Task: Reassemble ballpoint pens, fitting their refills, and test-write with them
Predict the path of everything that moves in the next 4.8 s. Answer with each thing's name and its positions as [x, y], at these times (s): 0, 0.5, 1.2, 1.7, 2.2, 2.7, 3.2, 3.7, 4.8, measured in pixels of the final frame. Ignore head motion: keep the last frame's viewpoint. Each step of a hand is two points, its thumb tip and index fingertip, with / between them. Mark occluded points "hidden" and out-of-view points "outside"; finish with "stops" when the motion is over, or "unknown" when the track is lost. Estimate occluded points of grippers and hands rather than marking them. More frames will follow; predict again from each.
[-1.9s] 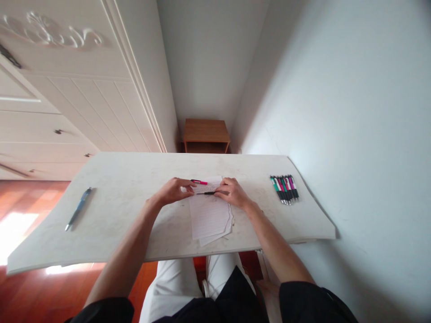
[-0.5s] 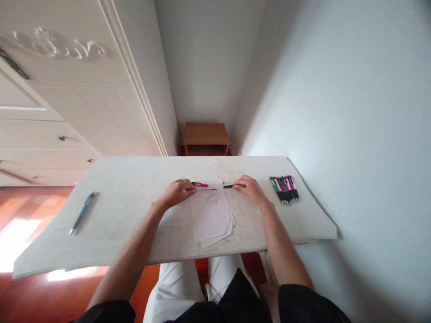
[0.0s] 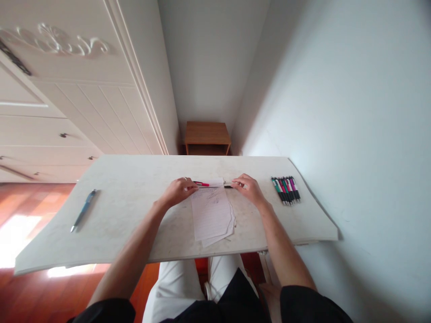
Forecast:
thin ink refill: [208, 188] [211, 190] [213, 190] [217, 192] [223, 193] stops
left hand: [198, 188]/[198, 190] [202, 190]/[204, 191] [203, 190]/[204, 191] [208, 193]/[209, 194] [214, 194]/[213, 193] [196, 186]/[197, 181] [195, 181]/[197, 180] [191, 177]/[196, 177] [186, 179]/[190, 179]
right hand: [232, 185]/[230, 182] [221, 193]/[218, 189] [233, 186]/[231, 185] [234, 183]/[231, 184] stops

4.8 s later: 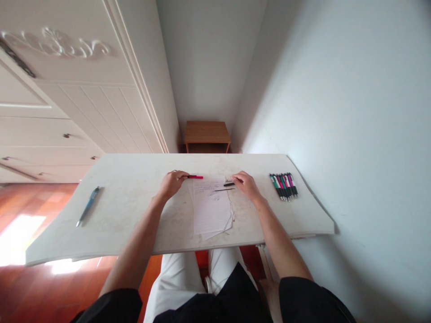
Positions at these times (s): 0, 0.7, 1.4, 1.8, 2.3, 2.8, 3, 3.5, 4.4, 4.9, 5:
left hand: [186, 176]/[190, 176] [186, 174]/[187, 175] [193, 178]/[194, 177] [188, 173]/[190, 172] [190, 176]/[193, 175] [193, 178]/[196, 176] [193, 178]/[196, 177] [194, 180]/[196, 179] [194, 180]/[197, 178] [190, 178]/[193, 177] [190, 179]/[194, 178]
right hand: [232, 178]/[230, 180] [247, 173]/[248, 179] [243, 174]/[243, 179] [216, 182]/[212, 179] [205, 182]/[203, 183] [209, 177]/[207, 176] [207, 178]/[205, 177] [207, 179]/[206, 179] [207, 181]/[205, 180] [231, 174]/[230, 171] [235, 177]/[234, 175]

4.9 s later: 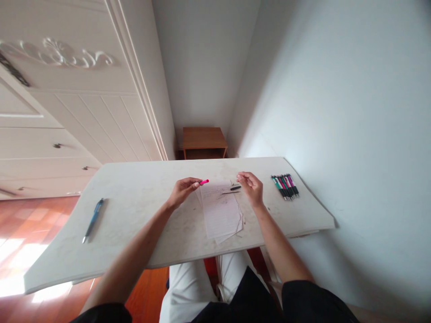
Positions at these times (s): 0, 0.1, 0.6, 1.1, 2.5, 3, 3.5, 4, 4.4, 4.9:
pink pen barrel with black clip: [203, 182] [203, 182] [205, 185] [207, 190] [207, 191] [207, 191] [208, 190] [208, 189] [209, 191] [209, 193]
thin ink refill: [231, 193] [231, 193] [231, 194] [230, 193] [224, 194] stops
left hand: [200, 184]/[201, 183] [200, 184]/[202, 183] [201, 185]/[202, 184] [203, 189]/[205, 189] [203, 191]/[205, 189] [203, 192]/[206, 191] [204, 190]/[206, 190] [203, 190]/[205, 189] [204, 192]/[206, 190] [205, 194]/[208, 191]
right hand: [239, 178]/[237, 175] [242, 180]/[241, 178] [239, 195]/[236, 192] [238, 193]/[235, 193] [234, 192]/[231, 194] [227, 193]/[225, 194] [229, 190]/[226, 192] [229, 190]/[226, 193] [229, 191]/[227, 189] [227, 193]/[225, 187]

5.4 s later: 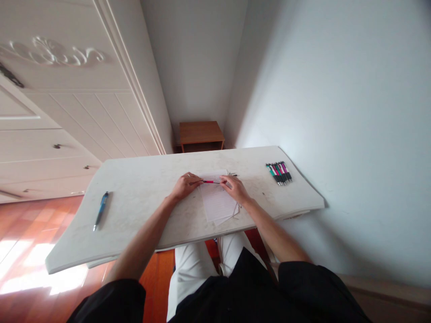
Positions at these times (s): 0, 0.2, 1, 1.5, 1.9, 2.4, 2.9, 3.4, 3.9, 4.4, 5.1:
right hand: [221, 183]/[218, 178] [221, 184]/[218, 178] [236, 176]/[235, 166] [235, 178]/[232, 169] [234, 180]/[230, 171] [235, 173]/[231, 171] [236, 169]/[234, 170] [232, 171]/[231, 171] [227, 176]/[225, 171] stops

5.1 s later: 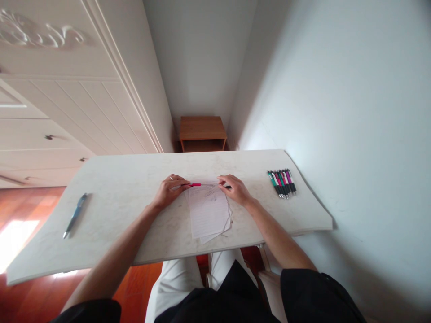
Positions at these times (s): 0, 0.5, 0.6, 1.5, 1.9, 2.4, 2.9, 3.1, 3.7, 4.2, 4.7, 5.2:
black pen grip section: [228, 187] [228, 187] [228, 187] [228, 187] [228, 187] [228, 187] [228, 187] [226, 187] [227, 181] [222, 182] [219, 183] [216, 183]
right hand: [219, 186]/[215, 179] [221, 185]/[216, 179] [220, 186]/[216, 179] [214, 189]/[210, 183] [214, 188]/[209, 182] [213, 190]/[210, 181] [232, 184]/[231, 179] [230, 188]/[229, 186] [231, 183]/[232, 182] [227, 184]/[227, 181] [225, 185]/[226, 182] [223, 185]/[224, 183]

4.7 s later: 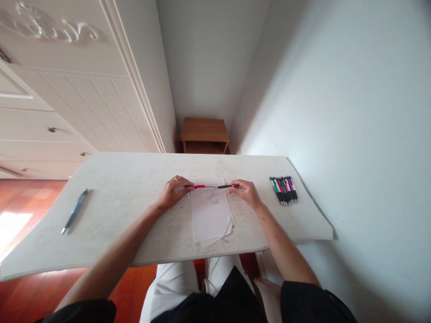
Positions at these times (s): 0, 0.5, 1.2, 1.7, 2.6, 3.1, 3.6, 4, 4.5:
black pen grip section: [224, 187] [221, 186] [216, 190] [217, 189] [216, 186] [216, 186] [216, 186] stops
left hand: [194, 188]/[195, 186] [194, 189]/[196, 186] [198, 193]/[200, 190] [199, 192]/[200, 189] [196, 183]/[199, 183] [192, 179]/[198, 179] [195, 182]/[194, 172] [193, 178]/[196, 185] [192, 179]/[196, 177]
right hand: [229, 189]/[229, 186] [226, 189]/[227, 187] [221, 193]/[220, 190] [220, 191]/[220, 190] stops

